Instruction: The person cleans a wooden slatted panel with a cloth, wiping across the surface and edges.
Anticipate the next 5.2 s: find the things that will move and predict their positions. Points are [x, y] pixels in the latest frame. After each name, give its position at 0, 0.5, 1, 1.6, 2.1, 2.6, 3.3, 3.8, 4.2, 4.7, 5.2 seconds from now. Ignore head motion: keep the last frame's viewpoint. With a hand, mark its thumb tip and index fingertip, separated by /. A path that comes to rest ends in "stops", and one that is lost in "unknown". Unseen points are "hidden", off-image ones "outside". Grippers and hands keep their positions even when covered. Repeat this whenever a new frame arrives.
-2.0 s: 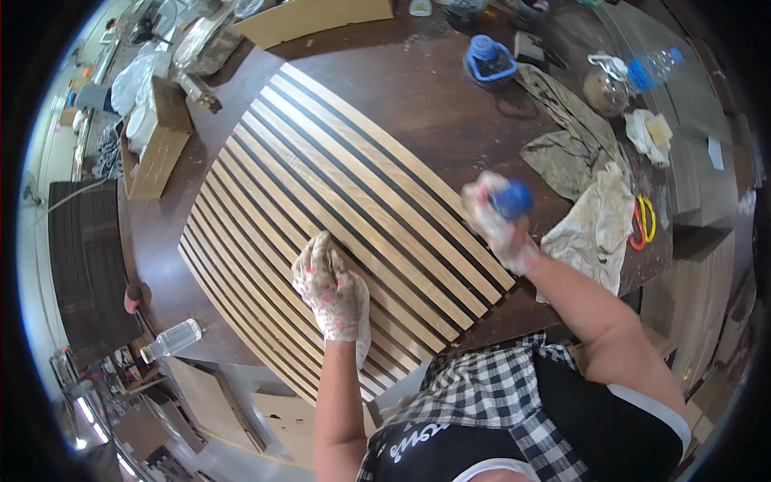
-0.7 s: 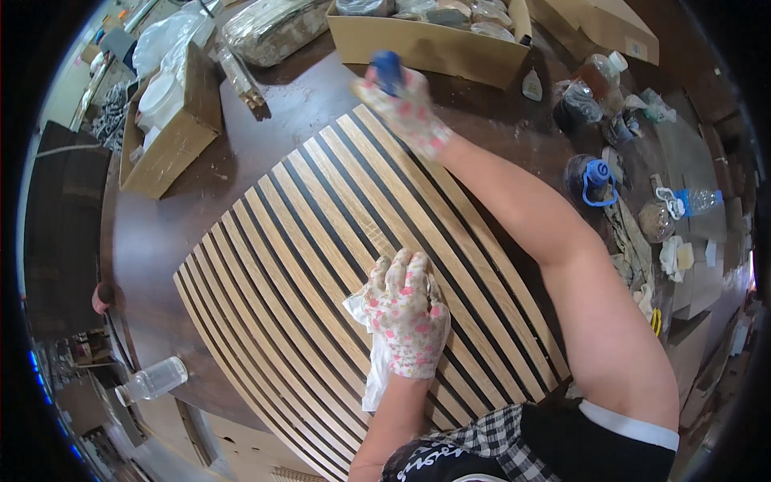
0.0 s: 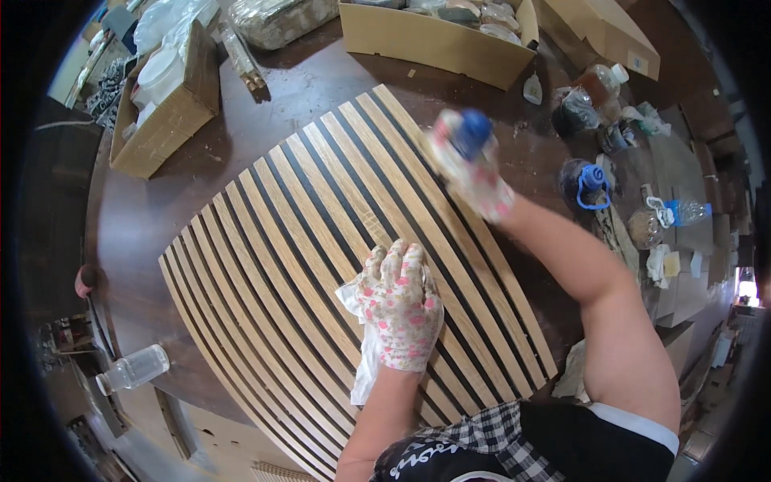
blue-handled scraper: [466, 139] [463, 152] [441, 95] [440, 100] [482, 164] [537, 247] [548, 288] [540, 276] [523, 218] [558, 296] [558, 310]
right hand: [433, 135]/[436, 136] [427, 150]/[435, 151] [405, 103]/[415, 102] [408, 100]/[410, 103] [444, 163]/[447, 167] [526, 235]/[507, 240] [545, 273]/[529, 268] [508, 272]/[512, 263] [511, 220]/[489, 215] [535, 291]/[538, 288] [570, 284]/[546, 298]

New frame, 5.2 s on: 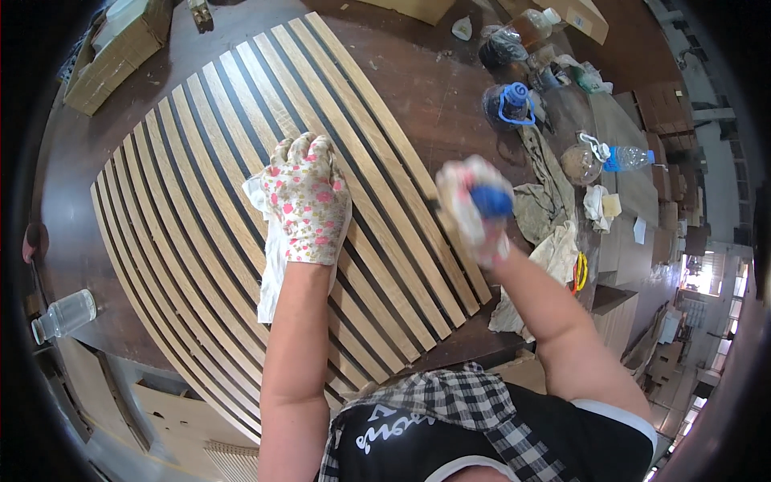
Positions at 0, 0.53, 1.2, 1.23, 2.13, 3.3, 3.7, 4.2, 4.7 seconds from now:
blue-handled scraper: [485, 201] [417, 82] outside outside outside [503, 265] [478, 207] outside [375, 36]
white wiping cloth: [270, 236] [260, 218] [278, 213] [275, 215] [267, 214] [264, 210] [267, 215] [268, 219] [272, 219]
left hand: [333, 159]/[327, 141] [332, 184]/[331, 151] [349, 186]/[343, 154] [350, 187]/[344, 154] [346, 188]/[345, 154] [330, 166]/[333, 146] [323, 168]/[331, 145] [320, 179]/[327, 157] [324, 175]/[330, 156]
right hand: [495, 172]/[469, 186] [397, 73]/[395, 73] outside outside outside [486, 240]/[473, 257] [468, 190]/[455, 192] outside [368, 14]/[361, 24]

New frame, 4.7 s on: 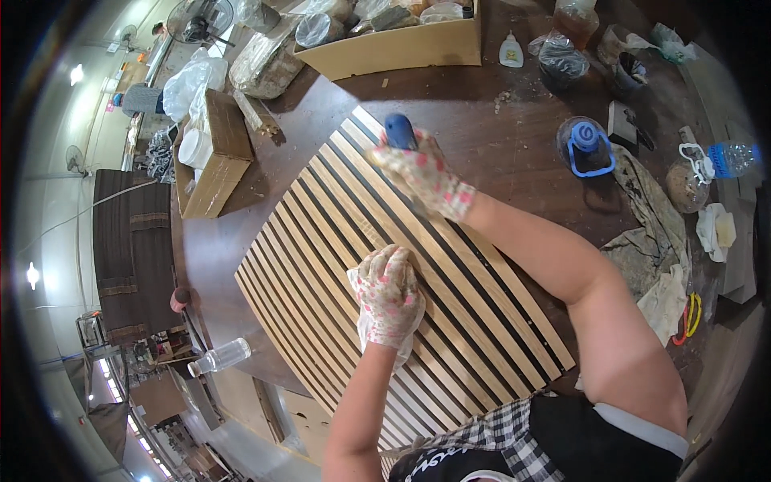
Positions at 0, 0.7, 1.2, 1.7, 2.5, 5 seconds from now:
blue-handled scraper: [400, 137] [354, 54] [459, 136] [595, 367] [630, 278] [563, 369]
white wiping cloth: [364, 316] [366, 316] [406, 327] [398, 326] [357, 435] [363, 404]
left hand: [405, 270]/[406, 254] [404, 273]/[406, 256] [405, 267]/[402, 250] [400, 258]/[398, 241] [315, 421]/[314, 412] [390, 371]/[385, 356]
right hand: [379, 122]/[383, 128] [327, 62]/[335, 62] [422, 137]/[435, 138] [586, 350]/[582, 359] [614, 284]/[598, 265] [544, 362]/[539, 353]

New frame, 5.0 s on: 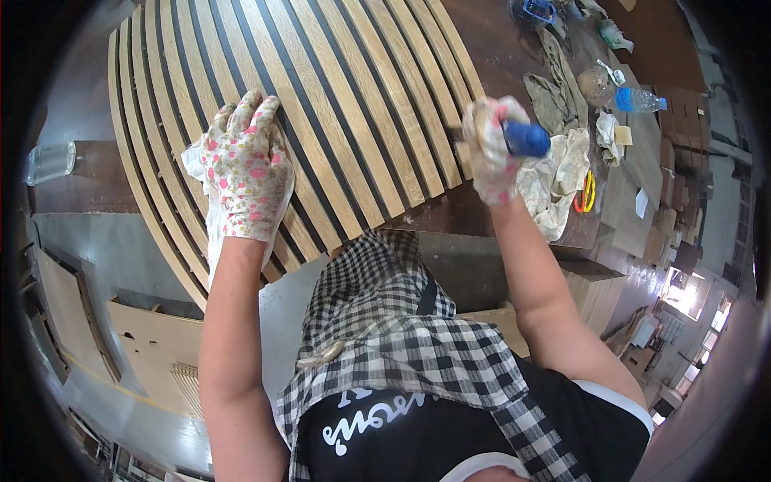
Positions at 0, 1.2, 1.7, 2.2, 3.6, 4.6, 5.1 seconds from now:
blue-handled scraper: [516, 137] [508, 162] [490, 102] [479, 57] [464, 15] outside outside
white wiping cloth: [210, 202] [209, 218] [208, 216] hidden [195, 209] [140, 157] [144, 150]
right hand: [496, 123]/[481, 125] [499, 139]/[481, 127] [498, 87]/[469, 94] [480, 48]/[463, 49] [471, 4]/[447, 6] outside outside

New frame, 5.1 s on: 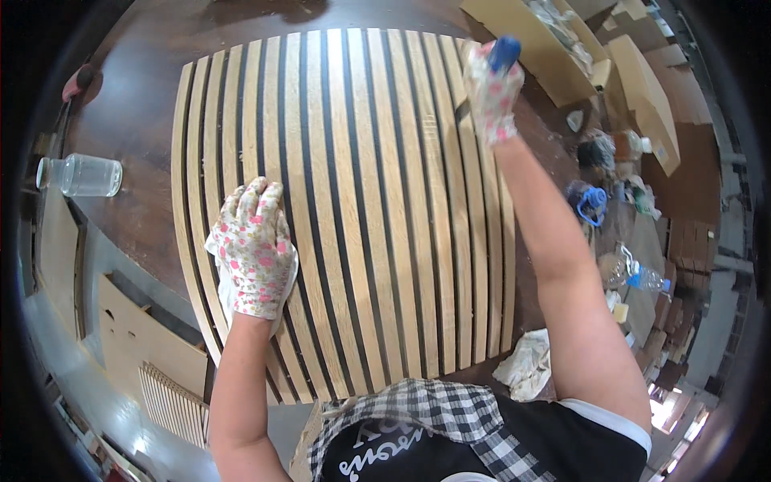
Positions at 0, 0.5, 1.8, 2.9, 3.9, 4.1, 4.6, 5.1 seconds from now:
blue-handled scraper: [500, 59] [449, 43] [540, 303] [475, 3] outside outside [501, 79] [503, 111]
white wiping cloth: [224, 277] [230, 278] [265, 298] [279, 311] [282, 305] stops
left hand: [271, 215]/[276, 187] [272, 223]/[276, 189] [263, 205]/[265, 181] [263, 225]/[264, 197] [264, 230]/[268, 200] [261, 233]/[263, 202] [265, 227]/[268, 197] [265, 221]/[269, 192]
right hand: [472, 51]/[480, 52] outside [528, 291]/[527, 293] outside outside outside [475, 57]/[476, 69] [475, 90]/[475, 100]

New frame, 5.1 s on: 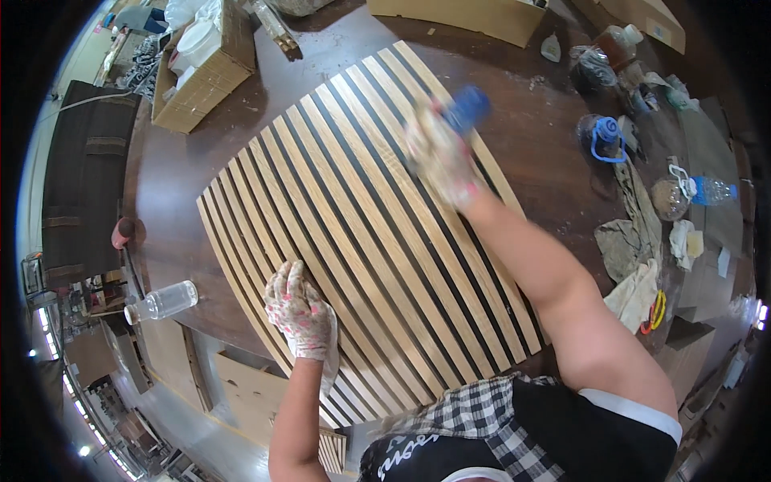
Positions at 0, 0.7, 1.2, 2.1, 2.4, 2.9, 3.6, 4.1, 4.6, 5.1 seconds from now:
blue-handled scraper: [459, 116] [553, 341] [553, 335] [535, 329] [547, 334] [552, 287] [534, 312] [540, 352] [520, 327] [520, 325]
white wiping cloth: [329, 347] [326, 343] [327, 325] [371, 409] [370, 407] [372, 403] [371, 407] stops
left hand: [304, 288]/[299, 266] [302, 280]/[295, 260] [302, 266]/[294, 247] [351, 383]/[346, 372] [348, 384]/[340, 373] [348, 381]/[341, 371] [348, 382]/[341, 373] [346, 381]/[340, 370] [347, 384]/[341, 375] [349, 389]/[341, 377]
right hand: [421, 111]/[426, 121] [522, 325]/[525, 331] [538, 308]/[530, 324] [503, 319]/[508, 319] [531, 324]/[522, 321] [538, 291]/[527, 292] [514, 324]/[512, 302] [512, 353]/[525, 351] [503, 320]/[502, 313] [514, 315]/[498, 312]

